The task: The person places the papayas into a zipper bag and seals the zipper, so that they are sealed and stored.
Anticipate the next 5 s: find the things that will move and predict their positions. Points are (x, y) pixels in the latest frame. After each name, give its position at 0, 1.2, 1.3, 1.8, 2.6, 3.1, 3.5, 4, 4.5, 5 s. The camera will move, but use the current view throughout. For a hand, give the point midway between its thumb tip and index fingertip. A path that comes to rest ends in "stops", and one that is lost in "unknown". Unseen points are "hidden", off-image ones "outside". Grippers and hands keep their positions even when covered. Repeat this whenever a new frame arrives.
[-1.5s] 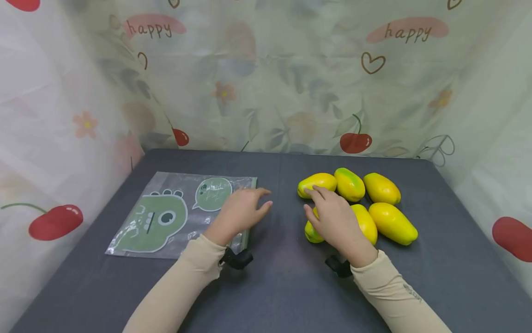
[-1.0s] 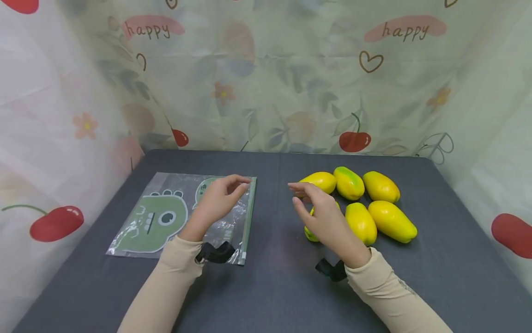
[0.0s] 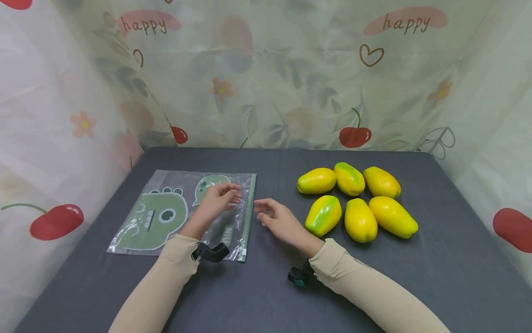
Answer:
clear zipper bag with green dinosaur print: (188, 213) (189, 212) (190, 212) (190, 212) (190, 211) (196, 207) (204, 204) (209, 202) (212, 202) (210, 207)
left hand: (240, 189) (248, 203) (249, 204) (251, 206) (244, 200) (237, 183) (227, 176) (219, 175) (216, 176) (231, 182)
right hand: (257, 207) (251, 214) (251, 215) (250, 215) (250, 211) (255, 202) (261, 201) (269, 202) stops

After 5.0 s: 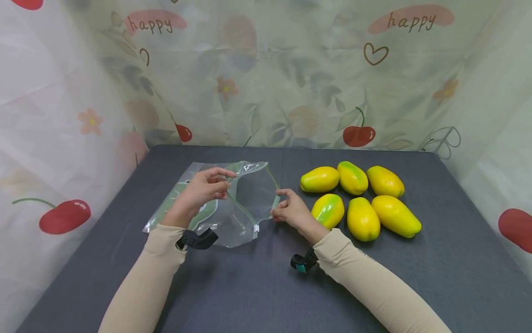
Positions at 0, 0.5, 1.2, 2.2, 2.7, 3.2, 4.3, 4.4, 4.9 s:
left hand: (234, 180) (242, 180) (252, 180) stops
right hand: (274, 200) (274, 201) (274, 201) (288, 191) (321, 173) (355, 166) (355, 203) (355, 204) (354, 210)

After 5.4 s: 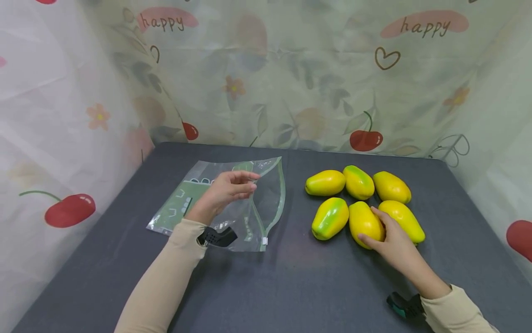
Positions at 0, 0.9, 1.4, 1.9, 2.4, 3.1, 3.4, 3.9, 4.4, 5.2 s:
yellow papaya: (366, 225) (367, 213) (354, 204) (330, 201) (301, 204) (282, 208) (281, 205) (280, 202) (267, 212) (270, 210)
right hand: (360, 217) (364, 207) (351, 200) (327, 199) (300, 204) (280, 205) (279, 203) (278, 199) (279, 198) (285, 195)

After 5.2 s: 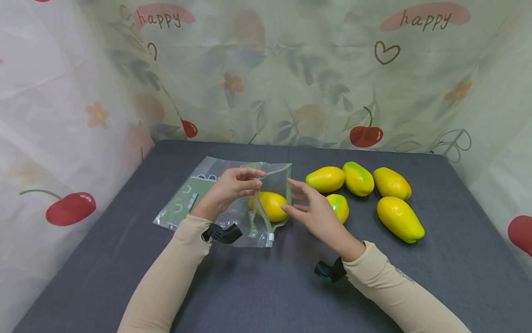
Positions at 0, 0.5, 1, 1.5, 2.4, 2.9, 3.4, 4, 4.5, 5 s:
yellow papaya with green streak: (335, 210) (335, 210) (335, 210) (335, 210) (335, 210) (327, 215) (328, 218) (326, 222) (324, 225) (322, 226)
right hand: (284, 192) (308, 180) (343, 176) (351, 185) (336, 197) (330, 197) (334, 203) (337, 214) (335, 218) (329, 218)

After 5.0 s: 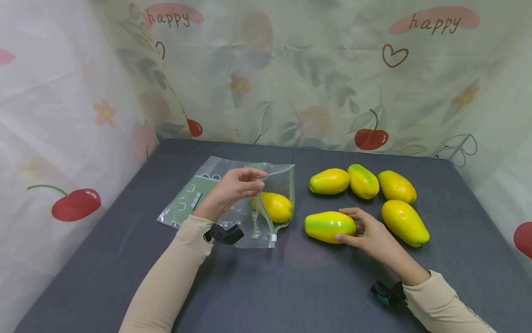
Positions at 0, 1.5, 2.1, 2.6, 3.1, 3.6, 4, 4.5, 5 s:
yellow papaya: (274, 207) (261, 204) (251, 207) (249, 207) (246, 206) (245, 205) stops
yellow papaya with green streak: (330, 227) (301, 215) (286, 214) (280, 216) (272, 217) (267, 217) (263, 218) stops
right hand: (334, 220) (306, 210) (293, 208) (289, 209) (288, 211) (285, 213) (282, 216) stops

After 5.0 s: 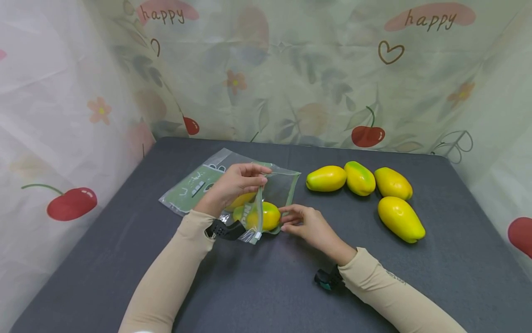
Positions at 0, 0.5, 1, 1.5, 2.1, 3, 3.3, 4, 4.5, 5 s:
long yellow papaya: (402, 219) (402, 219) (402, 219) (402, 219) (402, 219) (402, 219) (400, 220) (399, 219) (396, 216) (383, 213)
right hand: (279, 218) (286, 211) (323, 188) (353, 182) (378, 187) (396, 201) (396, 205) (394, 208) (391, 206) (378, 203)

